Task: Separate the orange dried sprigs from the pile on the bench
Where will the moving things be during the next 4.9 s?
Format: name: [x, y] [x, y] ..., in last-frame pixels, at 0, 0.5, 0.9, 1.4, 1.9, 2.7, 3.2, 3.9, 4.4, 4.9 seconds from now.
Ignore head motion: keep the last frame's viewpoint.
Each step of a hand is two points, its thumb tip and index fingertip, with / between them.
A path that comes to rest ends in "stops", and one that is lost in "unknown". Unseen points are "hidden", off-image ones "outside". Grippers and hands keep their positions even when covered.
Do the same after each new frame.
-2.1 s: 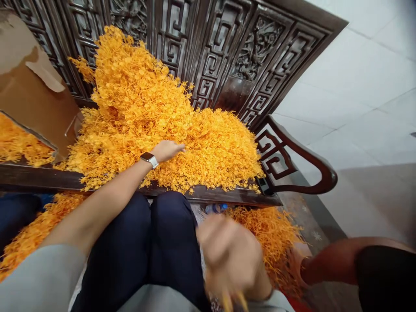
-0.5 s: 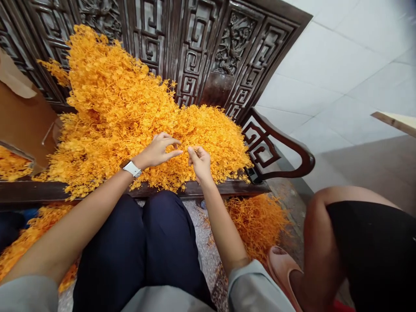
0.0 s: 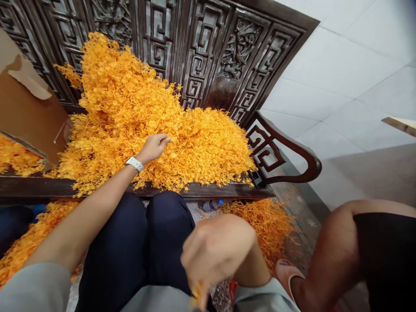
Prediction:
branched orange dried sprig: [171, 142] [187, 148] [186, 161] [179, 143] [180, 146] [172, 143] [172, 146] [197, 146] [255, 180] [219, 170]
left hand: [169, 139]/[167, 147] [184, 147]/[178, 155] [179, 154]/[177, 160] [179, 142]/[173, 151] [179, 142]/[173, 151] [174, 142]/[170, 148] [176, 132]/[175, 139] [173, 150]/[174, 133] [150, 140]/[151, 131] [236, 160]/[222, 167]
right hand: [212, 293]/[212, 288] [197, 150]/[201, 146] [181, 165]/[185, 174] [234, 185]/[229, 191] [267, 192]/[257, 198] [174, 287]/[183, 277] [182, 156]/[184, 151] [209, 138]/[210, 149] [306, 138]/[291, 157] [244, 145]/[242, 151]

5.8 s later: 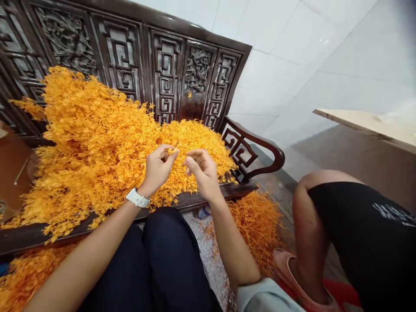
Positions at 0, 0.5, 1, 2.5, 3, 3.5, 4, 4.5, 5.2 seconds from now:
branched orange dried sprig: [174, 158] [174, 162] [166, 156] [154, 163] [170, 181] [162, 171] [171, 172] [177, 152] [144, 149]
left hand: [177, 154]/[175, 156] [169, 154]/[172, 158] [167, 145]/[171, 147] [156, 155]/[153, 152] [170, 156]/[167, 154] [166, 160]/[163, 158] [172, 165]/[170, 156] [174, 145]/[170, 139] [142, 138]/[136, 133]
right hand: [186, 156]/[189, 155] [189, 252]/[195, 241] [213, 149]/[207, 136] [189, 252]/[192, 245] [177, 171]/[177, 177] unknown

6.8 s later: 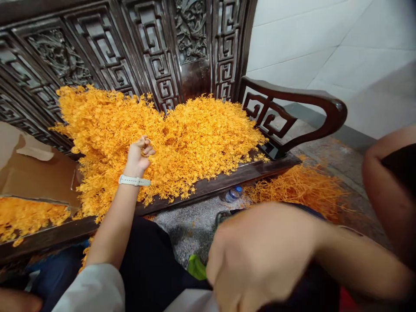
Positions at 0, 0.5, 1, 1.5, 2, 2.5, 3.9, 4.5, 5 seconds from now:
branched orange dried sprig: [155, 154] [183, 160] [185, 167] [177, 158] [190, 175] [157, 160] [180, 157] [202, 162] [180, 157]
left hand: [149, 141]/[144, 138] [182, 148]/[178, 144] [187, 151]/[180, 147] [174, 142]/[168, 140] [203, 159]/[196, 151] [157, 135]/[154, 132] [186, 156]/[178, 159] [206, 165]/[203, 166] [188, 156]/[185, 160]
right hand: [222, 306]/[231, 296] [190, 158]/[193, 156] [187, 187]/[192, 193] [183, 165]/[191, 156] [191, 152]/[202, 158] [239, 280]/[245, 262] [224, 178]/[227, 180] [201, 152]/[208, 158] [249, 144]/[235, 151]

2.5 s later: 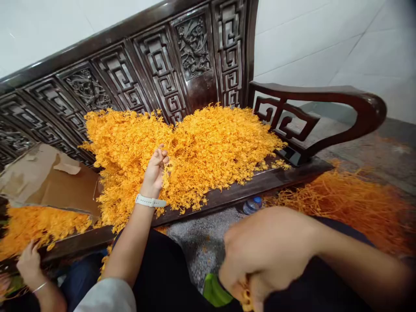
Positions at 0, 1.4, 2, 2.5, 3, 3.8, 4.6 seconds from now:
branched orange dried sprig: [167, 172] [188, 168] [210, 173] [189, 168] [197, 156] [188, 159] [200, 163]
left hand: [166, 147]/[163, 145] [193, 167]/[186, 170] [214, 176]/[212, 177] [197, 167]/[194, 170] [194, 150]/[194, 162] [193, 153]/[189, 163] [201, 161]/[199, 168]
right hand: outside/[260, 292] [234, 189]/[239, 191] [207, 163]/[216, 168] [253, 156]/[241, 161] [205, 151]/[207, 159] [198, 157]/[199, 159] [202, 164]/[211, 169]

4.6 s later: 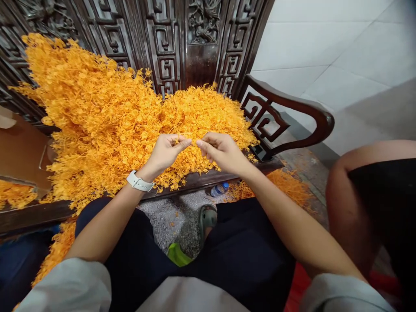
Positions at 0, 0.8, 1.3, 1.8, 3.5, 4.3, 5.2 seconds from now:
branched orange dried sprig: [193, 143] [175, 131] [170, 134] [175, 147] [156, 123] [161, 127] [142, 131]
left hand: [194, 141]/[189, 148] [160, 118]/[159, 134] [159, 117]/[163, 136] [179, 142]/[179, 141] [157, 119]/[154, 129] [164, 125]/[156, 135] [128, 102]/[138, 124]
right hand: [197, 144]/[203, 151] [180, 161]/[184, 154] [179, 152]/[188, 135] [193, 150]/[190, 155] [223, 190]/[212, 182] [217, 277]/[238, 267] [219, 204]/[216, 199]

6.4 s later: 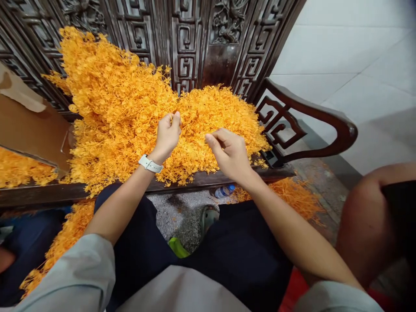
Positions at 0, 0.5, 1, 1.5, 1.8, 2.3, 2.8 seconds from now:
branched orange dried sprig: [180, 120] [180, 122] [180, 124] [173, 122] [175, 120] [176, 120] [168, 114]
right hand: [206, 137]/[208, 149] [247, 98]/[231, 112] [193, 155]/[196, 155] [199, 205]/[210, 209] [200, 157]/[201, 150] [193, 162]/[199, 170] [180, 165]/[184, 150]

